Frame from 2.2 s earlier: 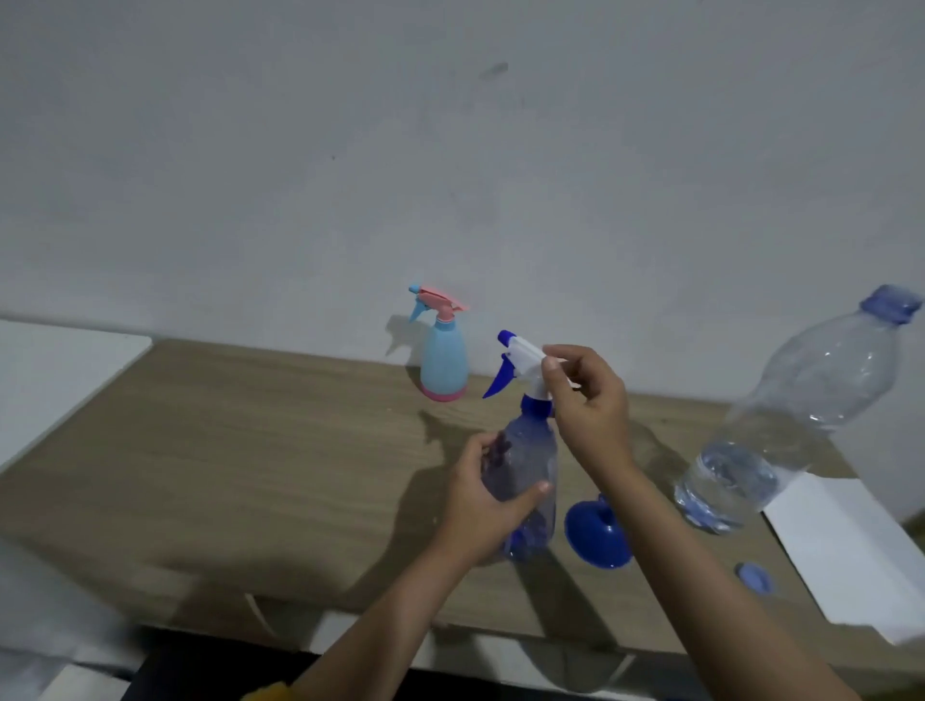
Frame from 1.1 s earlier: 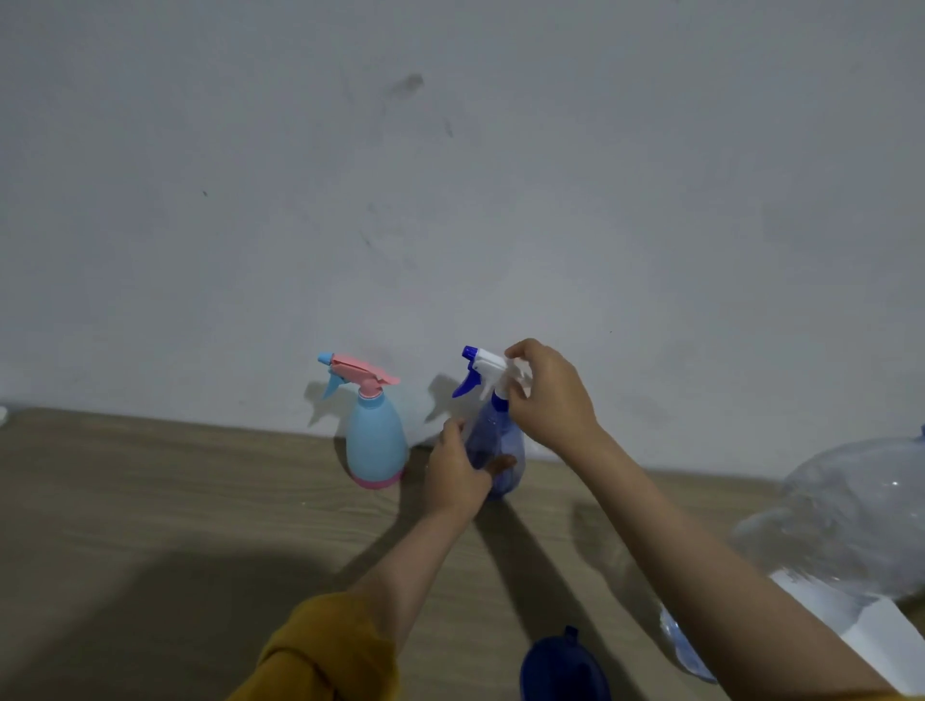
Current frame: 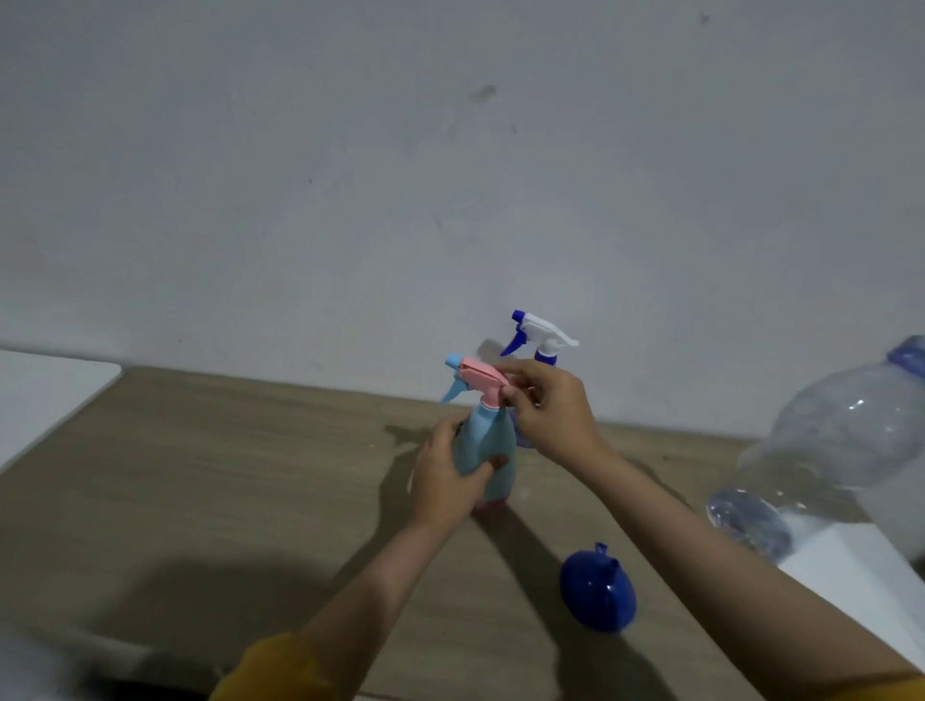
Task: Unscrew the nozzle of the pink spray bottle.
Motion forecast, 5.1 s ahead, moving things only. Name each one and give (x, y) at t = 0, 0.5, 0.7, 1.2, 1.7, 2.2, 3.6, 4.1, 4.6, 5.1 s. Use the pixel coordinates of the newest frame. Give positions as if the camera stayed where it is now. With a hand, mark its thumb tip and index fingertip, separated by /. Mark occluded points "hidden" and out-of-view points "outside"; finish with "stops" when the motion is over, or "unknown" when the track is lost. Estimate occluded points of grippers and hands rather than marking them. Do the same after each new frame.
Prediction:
light blue spray bottle body with pink base: (487, 458) (545, 548) (546, 549) (534, 550) (539, 538) (540, 541) stops
pink spray nozzle with light blue trigger: (480, 377) (550, 472) (555, 481) (556, 482) (552, 474) (553, 473) (559, 442) (648, 332) (601, 485) (595, 502)
left hand: (502, 457)/(471, 419) (564, 563)/(530, 500) (563, 570)/(520, 498) (548, 532)/(539, 508) (558, 572)/(518, 503) (563, 567)/(515, 498) (563, 574)/(517, 501) (575, 569)/(530, 513) stops
right hand: (512, 389)/(494, 368) (577, 493)/(570, 465) (571, 500)/(599, 497) (542, 505)/(570, 505) (549, 505)/(582, 489) (554, 509)/(585, 492) (560, 484)/(590, 459) (656, 370)/(699, 342) (627, 503)/(631, 486) (620, 504)/(619, 499)

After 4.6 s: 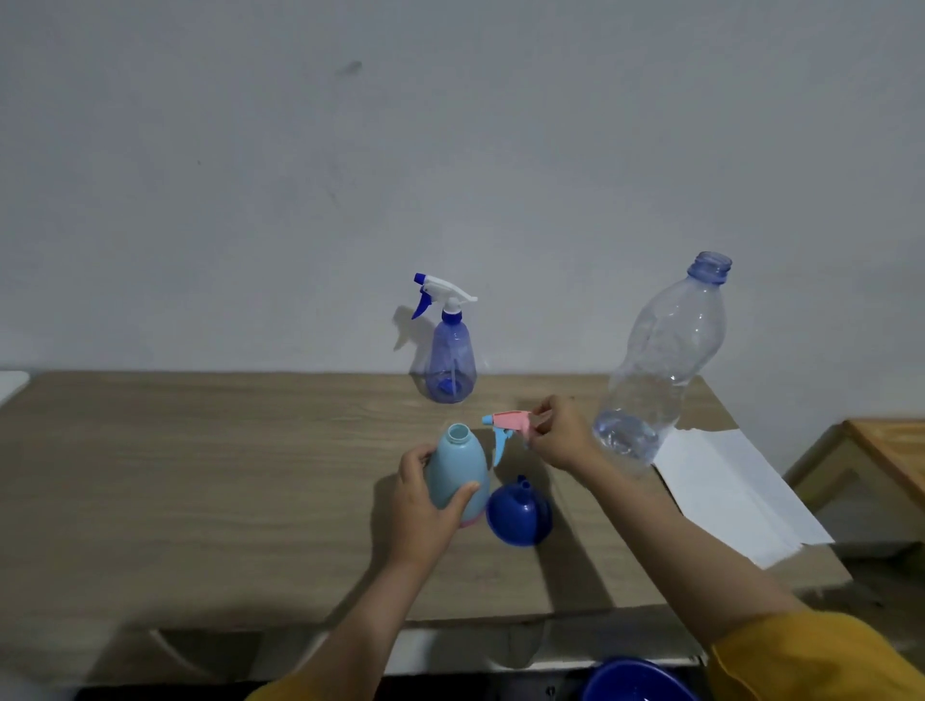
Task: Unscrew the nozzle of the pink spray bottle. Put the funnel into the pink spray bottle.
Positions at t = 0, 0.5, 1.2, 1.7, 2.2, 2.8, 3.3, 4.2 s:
pink spray nozzle with light blue trigger: (510, 423) (508, 440) stops
blue plastic funnel: (519, 513) (519, 513) (522, 499) (529, 450) (493, 396) (470, 397) (453, 414) (462, 413)
left hand: (474, 488)/(434, 446) (477, 487)/(434, 447) (473, 489)/(433, 450) (472, 490)/(434, 451) (470, 487)/(433, 446) (475, 487)/(434, 447) (474, 483)/(430, 448) (499, 444)/(408, 394)
right hand: (530, 434)/(533, 420) (525, 436)/(526, 433) (529, 512)/(513, 456) (536, 451)/(543, 393) (518, 391)/(536, 341) (488, 411)/(507, 392) (469, 438)/(487, 409) (626, 405)/(697, 374)

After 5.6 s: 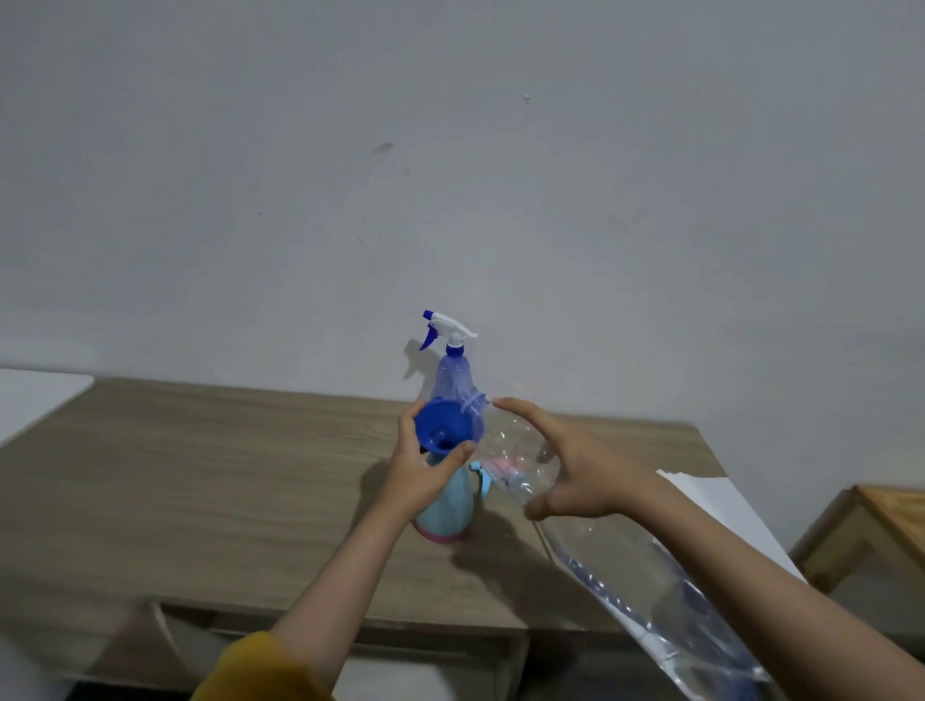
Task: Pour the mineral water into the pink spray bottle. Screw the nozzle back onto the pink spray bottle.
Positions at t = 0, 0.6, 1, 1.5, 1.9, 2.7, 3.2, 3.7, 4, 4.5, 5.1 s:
blue plastic funnel: (447, 426) (446, 429) (445, 429) (445, 429) (446, 428) (447, 429) (447, 431) (447, 430) (444, 429) (453, 417) (511, 546)
large clear plastic water bottle: (614, 556) (637, 553) (642, 545) (658, 535) (663, 531) (606, 454) (614, 420) stops
left hand: (480, 444)/(435, 404) (472, 450)/(430, 405) (471, 448)/(431, 403) (470, 447)/(430, 403) (470, 447)/(430, 402) (474, 448)/(432, 405) (476, 450)/(433, 407) (479, 451)/(435, 408) (478, 455)/(415, 400) (467, 474)/(441, 453) (466, 475)/(444, 454)
right hand: (529, 509)/(494, 397) (545, 523)/(489, 418) (550, 514)/(488, 416) (555, 507)/(490, 410) (562, 510)/(495, 415) (557, 423)/(593, 310) (587, 410)/(665, 344) (571, 404)/(610, 363) (440, 406)/(445, 360) (432, 438)/(422, 375) (486, 570)/(521, 524)

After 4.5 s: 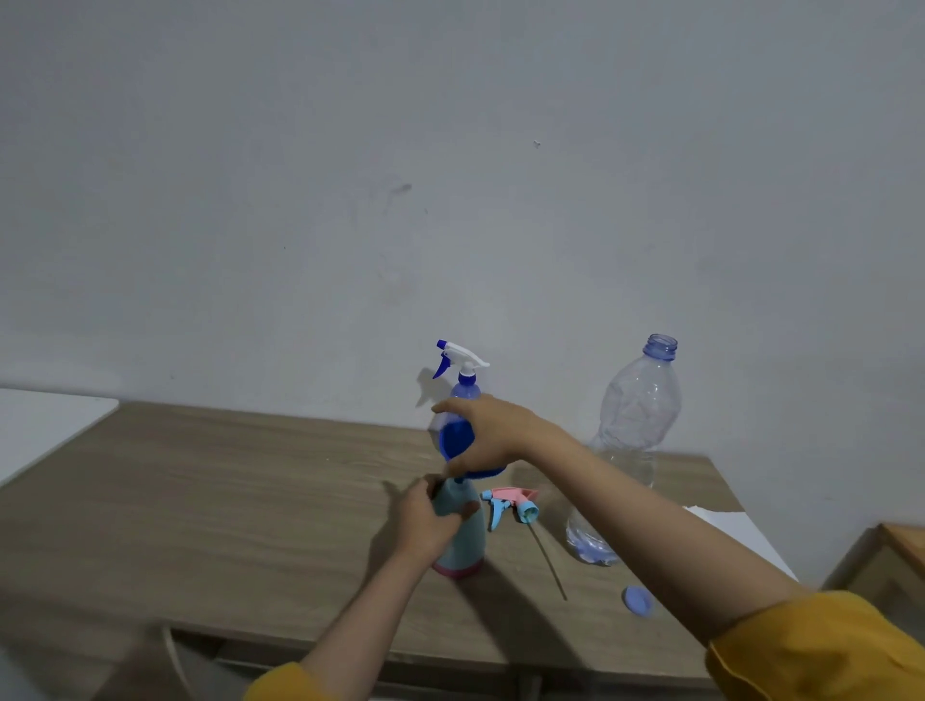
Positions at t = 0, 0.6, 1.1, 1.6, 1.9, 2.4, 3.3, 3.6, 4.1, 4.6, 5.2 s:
pink spray nozzle with light blue trigger: (510, 499) (510, 499) (510, 499) (502, 496) (505, 477) (525, 341) (452, 460) (449, 464) (460, 454) stops
blue plastic funnel: (465, 445) (521, 579) (506, 589) stops
right hand: (445, 466)/(436, 403) (498, 603)/(532, 555) (497, 608)/(523, 567) (509, 509)/(517, 487) (514, 491)/(519, 473) (498, 372)/(532, 331) (449, 484)/(453, 442) (453, 488)/(455, 448) (452, 489)/(470, 446) (463, 488)/(479, 442) (456, 486)/(482, 439)

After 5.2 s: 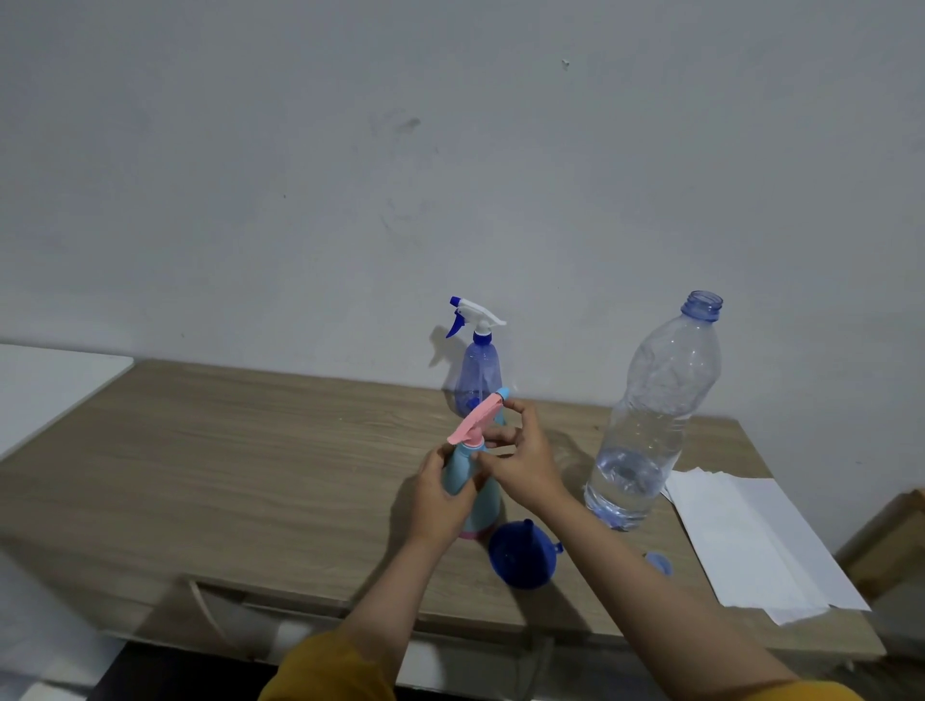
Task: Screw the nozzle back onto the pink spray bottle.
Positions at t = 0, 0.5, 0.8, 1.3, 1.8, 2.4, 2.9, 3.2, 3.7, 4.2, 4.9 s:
light blue spray bottle body with pink base: (474, 493) (475, 491) (474, 491) (470, 487) (447, 497) (407, 645) (374, 643) (405, 540) (441, 531) (433, 450) (424, 376)
pink spray nozzle with light blue trigger: (477, 419) (476, 419) (478, 419) (472, 416) (442, 407) (344, 526) (325, 512) (394, 419) (405, 414) (396, 360) (409, 313)
left hand: (488, 464)/(462, 444) (484, 468)/(459, 443) (487, 470)/(462, 445) (474, 496)/(463, 446) (362, 495)/(343, 457) (232, 566)/(207, 550) (271, 564)/(246, 546) (367, 534)/(353, 496) (427, 552)/(403, 498) (431, 465)/(407, 428) (427, 381)/(407, 362)
right hand: (470, 453)/(498, 404) (466, 457)/(494, 401) (462, 456)/(498, 413) (449, 449)/(501, 412) (437, 433)/(437, 407) (353, 557)/(355, 555) (320, 547)/(323, 524) (384, 454)/(375, 426) (395, 450)/(392, 422) (380, 362)/(388, 354) (400, 316)/(409, 316)

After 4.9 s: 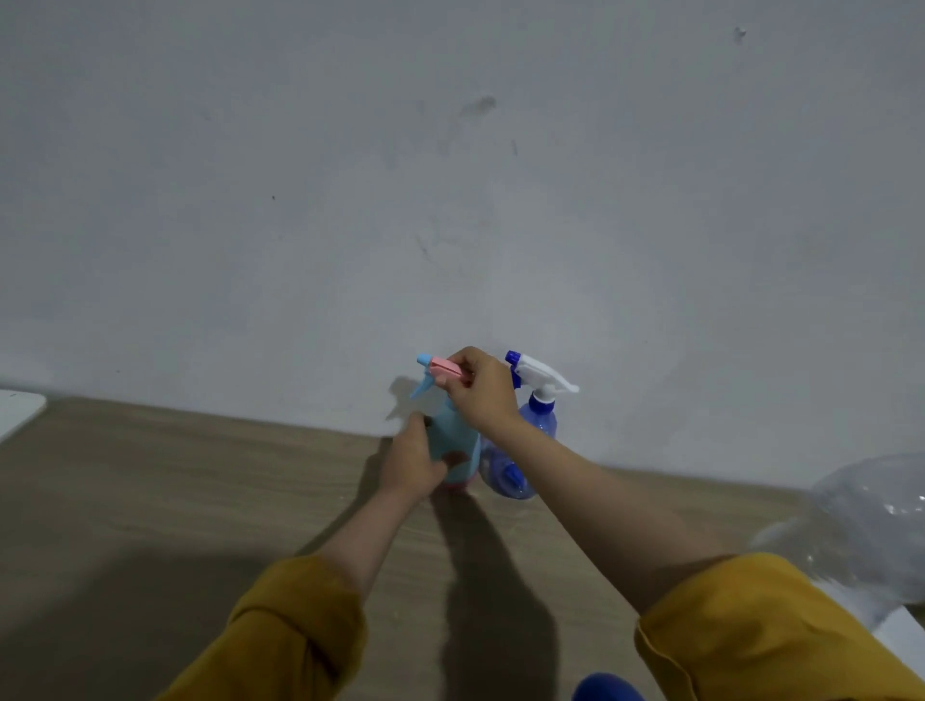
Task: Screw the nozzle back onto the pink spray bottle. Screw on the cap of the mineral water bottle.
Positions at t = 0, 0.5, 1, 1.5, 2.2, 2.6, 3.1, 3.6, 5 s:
blue plastic funnel: (607, 689) (607, 689) (607, 689) (607, 689) (607, 689) (607, 689) hidden hidden (572, 697)
large clear plastic water bottle: (846, 535) (846, 535) (846, 535) (846, 535) (820, 563) (809, 571) (811, 570) (814, 568) (741, 515)
small blue bottle cap: outside outside outside (919, 685) outside outside outside outside (837, 396)
left hand: (462, 456)/(433, 426) (474, 448)/(445, 434) (552, 528)/(531, 521) (888, 622)/(751, 481) outside/(870, 447) outside/(855, 450) outside/(858, 455) outside/(864, 455) outside/(582, 669)
right hand: (432, 372)/(443, 371) (458, 409)/(461, 366) (627, 619)/(616, 604) outside outside outside outside outside (787, 692)/(809, 579)

